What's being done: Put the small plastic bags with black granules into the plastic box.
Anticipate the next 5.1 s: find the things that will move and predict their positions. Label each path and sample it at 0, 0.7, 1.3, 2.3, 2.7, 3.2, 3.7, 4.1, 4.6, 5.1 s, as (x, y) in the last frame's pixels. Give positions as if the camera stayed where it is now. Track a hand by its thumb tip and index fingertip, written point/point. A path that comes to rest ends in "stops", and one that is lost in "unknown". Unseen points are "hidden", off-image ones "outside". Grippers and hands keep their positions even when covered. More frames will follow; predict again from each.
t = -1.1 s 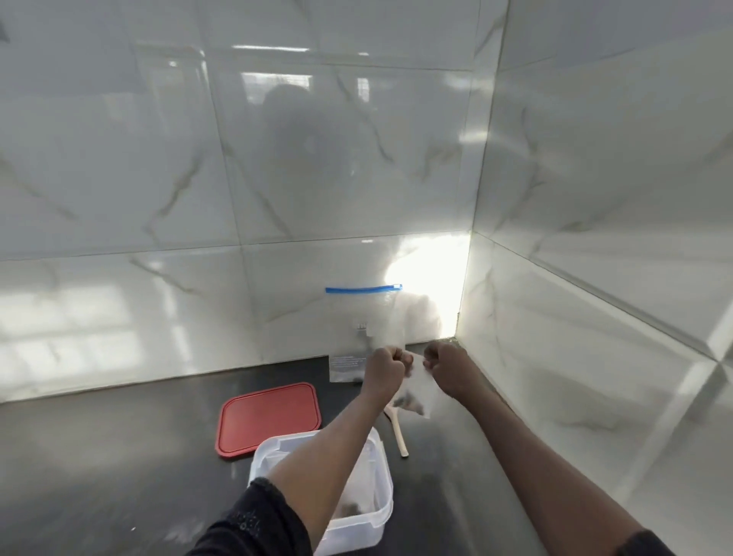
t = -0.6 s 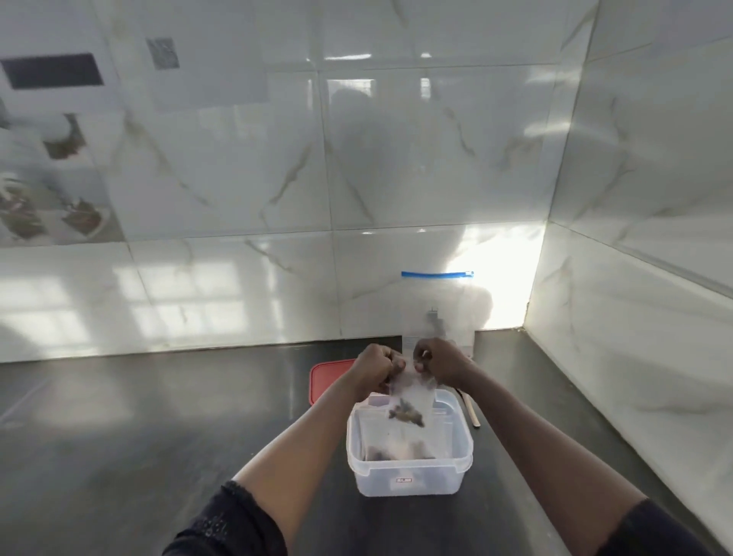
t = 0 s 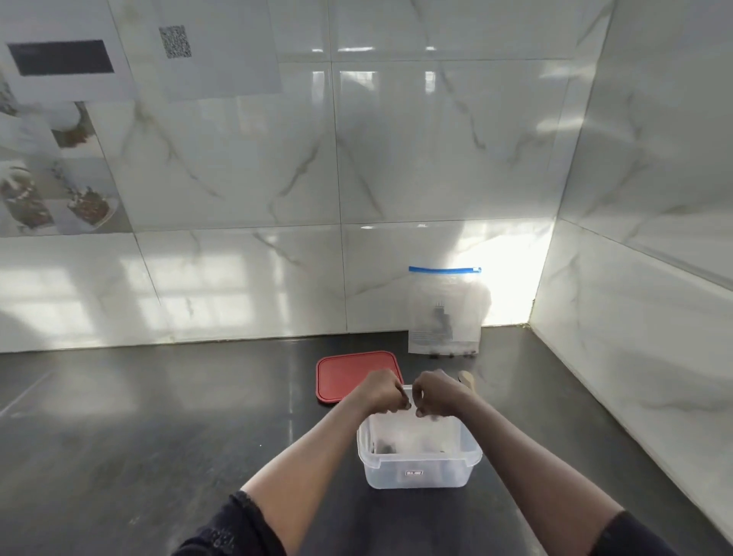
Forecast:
red plastic lid: (356, 375) (359, 375) (371, 343) (415, 413) (415, 418) (415, 420) (415, 421) (404, 410) (402, 404) (362, 370)
clear plastic box: (418, 449) (418, 449) (418, 449) (418, 449) (418, 449) (418, 449) (415, 468) (405, 455) (402, 449) (368, 406)
left hand: (405, 404)/(406, 406) (327, 370)/(331, 372) (315, 326)/(323, 334) (356, 391)/(358, 392) (357, 392)/(357, 398) (361, 385)/(353, 403) (364, 384)/(366, 411) (355, 379)/(349, 398) (364, 364)/(363, 372) (374, 400)/(370, 362)
right hand: (422, 408)/(420, 411) (389, 372)/(397, 375) (410, 327)/(414, 326) (473, 401)/(464, 391) (474, 399)/(460, 401) (459, 381)/(458, 389) (454, 384)/(450, 392) (463, 391)/(464, 409) (453, 389)/(447, 408) (409, 377)/(411, 385)

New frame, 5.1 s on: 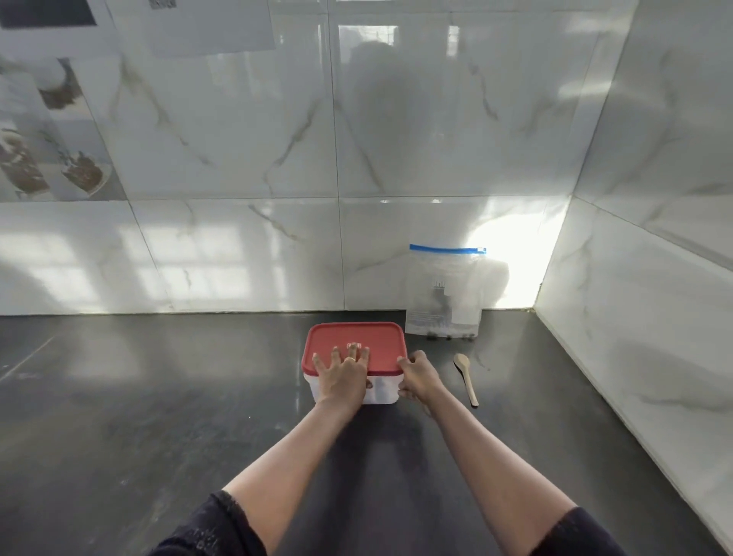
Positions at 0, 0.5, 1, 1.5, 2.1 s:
red plastic lid: (355, 347) (350, 324) (344, 306) (340, 300) (340, 300)
clear plastic box: (360, 383) (352, 357) (348, 337) (344, 329) (344, 329)
small wooden spoon: (466, 377) (466, 377) (461, 356) (406, 322) (389, 312)
left hand: (364, 378)/(362, 340) (357, 350)/(363, 318) (352, 327)/(356, 300) (346, 322)/(350, 294) (339, 319)/(347, 291)
right hand: (400, 357)/(403, 365) (402, 350)/(398, 330) (468, 373)/(464, 370) (420, 344)/(422, 348) (402, 336)/(401, 338)

